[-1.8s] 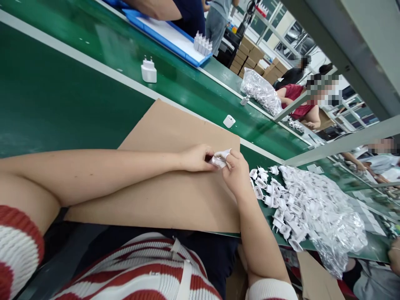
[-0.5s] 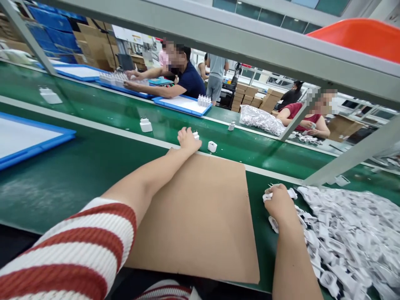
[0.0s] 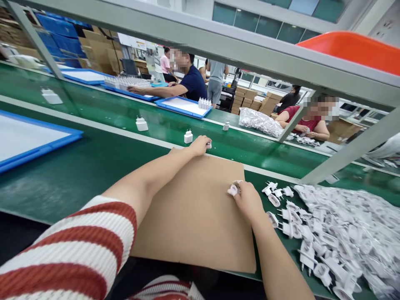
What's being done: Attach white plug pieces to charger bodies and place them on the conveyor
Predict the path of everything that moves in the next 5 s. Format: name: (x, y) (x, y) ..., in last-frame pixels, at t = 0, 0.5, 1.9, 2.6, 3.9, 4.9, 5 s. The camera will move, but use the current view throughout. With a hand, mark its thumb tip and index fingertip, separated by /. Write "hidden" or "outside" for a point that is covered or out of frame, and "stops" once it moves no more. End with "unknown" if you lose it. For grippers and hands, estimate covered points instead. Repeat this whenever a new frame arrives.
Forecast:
white charger body: (209, 145) (218, 191) (206, 189) (222, 197) (216, 145) (206, 147) (206, 147)
white plug piece: (233, 190) (235, 192) (206, 186) (226, 193) (218, 141) hidden hidden
left hand: (208, 148)/(212, 143) (219, 190)/(224, 180) (220, 196)/(218, 193) (218, 195)/(215, 195) (221, 145)/(211, 133) unknown
right hand: (235, 193)/(231, 188) (231, 187)/(237, 174) (226, 192)/(215, 182) (225, 193)/(219, 183) (248, 189)/(248, 184) (255, 190)/(254, 178) (253, 191)/(253, 178)

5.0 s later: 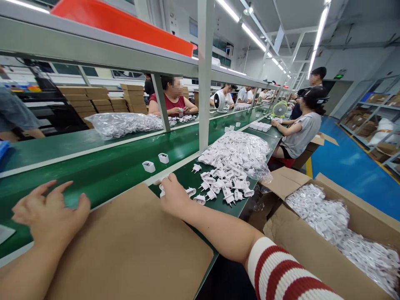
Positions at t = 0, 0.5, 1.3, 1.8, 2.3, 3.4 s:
white charger body: (149, 167) (149, 167) (149, 167) (101, 188) (82, 201) (129, 228)
white plug piece: (162, 191) (147, 211) (142, 220) (141, 221) (137, 209) (116, 235)
left hand: (89, 191)/(75, 174) (91, 192)/(83, 180) (95, 194)/(97, 187) (101, 191)/(108, 179) (101, 197)/(97, 195) (125, 242)/(121, 241)
right hand: (165, 196)/(155, 185) (150, 218)/(134, 209) (146, 218)/(130, 217) (144, 221)/(137, 218) (132, 209)/(131, 201) (125, 228)/(106, 237)

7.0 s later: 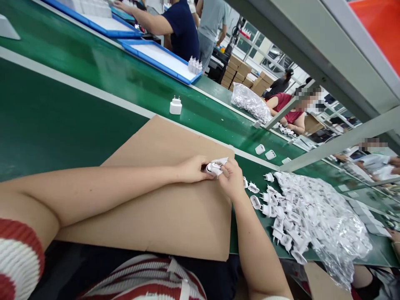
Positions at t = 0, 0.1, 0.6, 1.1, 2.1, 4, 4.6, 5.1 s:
white charger body: (209, 169) (210, 169) (209, 169) (211, 170) (231, 185) (320, 225) (242, 169) (244, 172)
white plug piece: (216, 168) (216, 168) (213, 168) (216, 168) (268, 199) (396, 229) (259, 169) (257, 176)
left hand: (216, 177)/(209, 173) (216, 176)/(209, 173) (215, 177)/(209, 173) (216, 177)/(211, 173) (216, 171)/(215, 162) (213, 183)/(229, 162) (226, 165)/(228, 156) (221, 172)/(238, 165)
right hand: (217, 169)/(213, 170) (218, 168)/(214, 168) (218, 171)/(214, 171) (218, 171)/(213, 170) (209, 170)/(213, 165) (215, 185)/(234, 162) (236, 171)/(244, 171) (228, 175)/(234, 167)

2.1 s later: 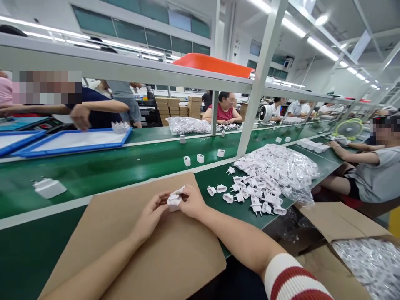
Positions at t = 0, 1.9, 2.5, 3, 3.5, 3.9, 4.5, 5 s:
white charger body: (174, 204) (185, 193) (143, 194) (146, 196) (150, 201) (150, 201) (66, 178) (47, 184)
white plug piece: (174, 198) (185, 177) (154, 186) (157, 191) (160, 196) (159, 197) (63, 171) (40, 178)
white charger body: (187, 161) (187, 161) (187, 161) (187, 161) (187, 161) (187, 161) (187, 161) (77, 179)
left hand: (172, 200)/(172, 193) (164, 213)/(161, 189) (163, 192)/(167, 183) (162, 200)/(169, 186) (160, 205)/(170, 189) (172, 200)/(174, 188) (92, 175)/(77, 173) (85, 180)/(62, 167)
right hand: (169, 203)/(171, 197) (166, 213)/(169, 185) (176, 190)/(185, 185) (171, 198)/(175, 188) (176, 200)/(170, 194) (175, 198)/(174, 187) (168, 213)/(168, 200) (168, 213)/(168, 201)

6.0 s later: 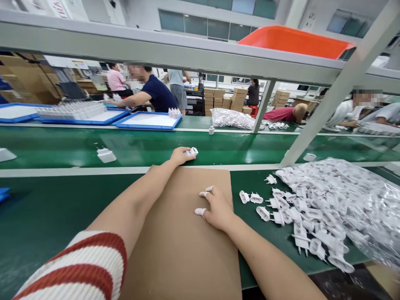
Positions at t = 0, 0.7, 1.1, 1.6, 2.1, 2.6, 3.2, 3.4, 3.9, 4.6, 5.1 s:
white charger body: (189, 153) (191, 175) (186, 176) (186, 176) (186, 176) (186, 176) (186, 176) (186, 176) (186, 176) (186, 176) (197, 185)
white charger body: (194, 152) (217, 209) hidden (171, 221) (140, 224) (124, 234) hidden (142, 253) (188, 249) (197, 162) (88, 179)
white plug piece: (244, 197) (237, 188) (230, 183) (216, 189) (191, 202) (188, 204) (193, 207) (193, 206) (205, 209) (196, 155) (81, 174)
white plug piece: hidden hidden hidden hidden hidden hidden (254, 198) (254, 198) (254, 198) (233, 184) (223, 188)
left hand: (196, 158)/(192, 151) (199, 180)/(195, 171) (219, 200)/(210, 186) (215, 208)/(209, 197) (213, 205)/(209, 201) (213, 205)/(207, 201) (206, 194)/(209, 199) (206, 191)/(206, 198) (210, 203)/(212, 195) (200, 164)/(192, 154) (201, 191)/(203, 187)
right hand: (196, 211)/(199, 196) (237, 192)/(234, 189) (227, 182)/(226, 173) (217, 186)/(220, 175) (209, 195)/(202, 190) (215, 196)/(207, 195) (212, 196)/(205, 190) (213, 197)/(206, 192) (217, 193)/(215, 177) (231, 184)/(229, 178) (219, 185)/(221, 180)

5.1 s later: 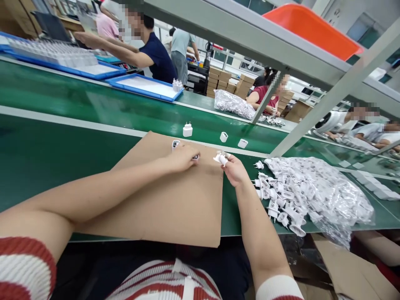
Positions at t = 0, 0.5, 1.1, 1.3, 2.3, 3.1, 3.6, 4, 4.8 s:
white charger body: (176, 145) (176, 145) (176, 145) (176, 145) (176, 145) (176, 145) (190, 152) (202, 166) (202, 168)
white charger body: (195, 157) (198, 166) (191, 164) (188, 165) (187, 165) (163, 125) (143, 122) stops
white plug piece: (221, 158) (211, 161) (191, 160) (188, 162) (187, 161) (162, 119) (140, 115) stops
white plug piece: hidden hidden (244, 187) (244, 187) (244, 187) (209, 162) (210, 159) (211, 161) (207, 159)
white charger body: (224, 137) (224, 137) (224, 137) (224, 137) (224, 137) (224, 137) (224, 137) (224, 137) (154, 118)
left hand: (197, 162)/(199, 159) (204, 175)/(203, 167) (201, 173)/(197, 172) (201, 173)/(196, 172) (202, 174)/(203, 168) (169, 131)/(163, 122) (190, 159)/(191, 154) (201, 174)/(200, 167) (167, 131)/(159, 118)
right hand: (217, 157)/(218, 154) (212, 158)/(214, 154) (206, 166)/(198, 163) (206, 167)/(199, 165) (206, 169)/(204, 151) (206, 159)/(209, 156) (207, 159)/(207, 156) (211, 155)/(211, 158) (207, 162)/(208, 158)

